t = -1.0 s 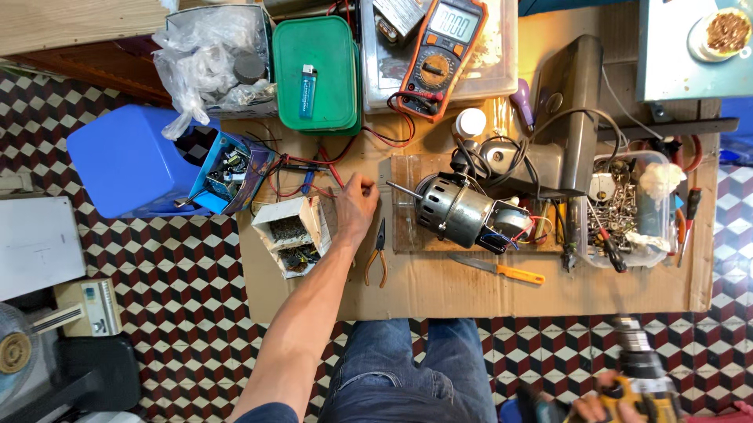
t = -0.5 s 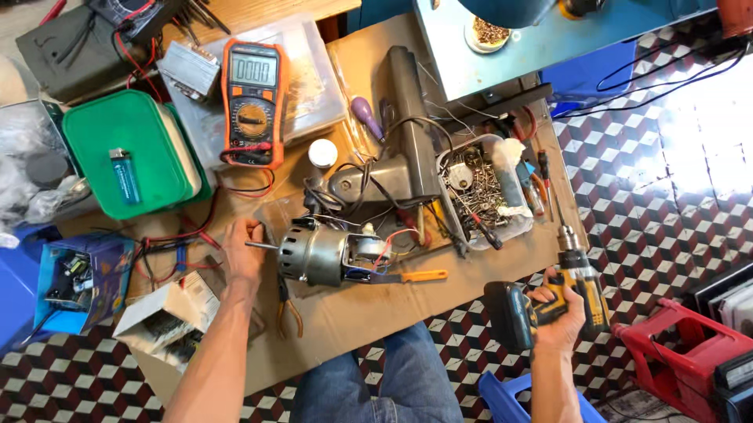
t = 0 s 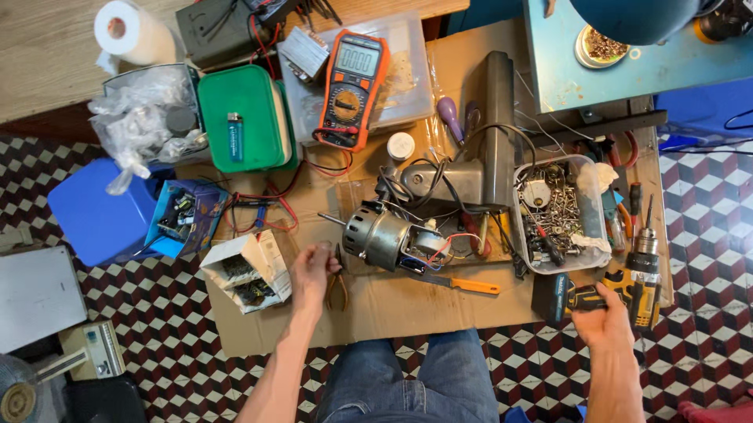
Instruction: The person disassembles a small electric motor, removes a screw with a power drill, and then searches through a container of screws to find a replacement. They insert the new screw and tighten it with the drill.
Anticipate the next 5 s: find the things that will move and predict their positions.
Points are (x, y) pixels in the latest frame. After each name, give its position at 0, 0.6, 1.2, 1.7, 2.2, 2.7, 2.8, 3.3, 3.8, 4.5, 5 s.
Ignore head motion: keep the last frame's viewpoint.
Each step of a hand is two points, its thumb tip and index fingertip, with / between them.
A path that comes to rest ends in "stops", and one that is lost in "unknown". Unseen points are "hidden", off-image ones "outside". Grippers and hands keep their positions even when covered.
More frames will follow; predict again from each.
yellow and black cordless drill: (618, 291) (626, 274) stops
silver electric motor with shaft and wires: (382, 237) (382, 237) (382, 237) (382, 237) (408, 201) (412, 196) (414, 196) (413, 202) (415, 205) (417, 204) (414, 216)
left hand: (324, 244)/(329, 249) (437, 282)/(445, 291) (427, 269)/(434, 256) (431, 296)/(442, 271) (378, 214)/(380, 209) (355, 167)/(363, 163) (357, 166)/(364, 164) (355, 165)/(361, 171) (359, 171)/(367, 164) (366, 163)/(374, 169) (403, 217)/(386, 184)
right hand: (603, 274)/(596, 271) (452, 293)/(452, 276) (450, 267)/(441, 263) (460, 258)/(442, 254) (500, 256)/(486, 247) (511, 257)/(496, 251) (513, 256)/(497, 251) (493, 228)/(480, 219) (472, 221)/(463, 222) (475, 222)/(466, 223) (467, 232)/(455, 233)

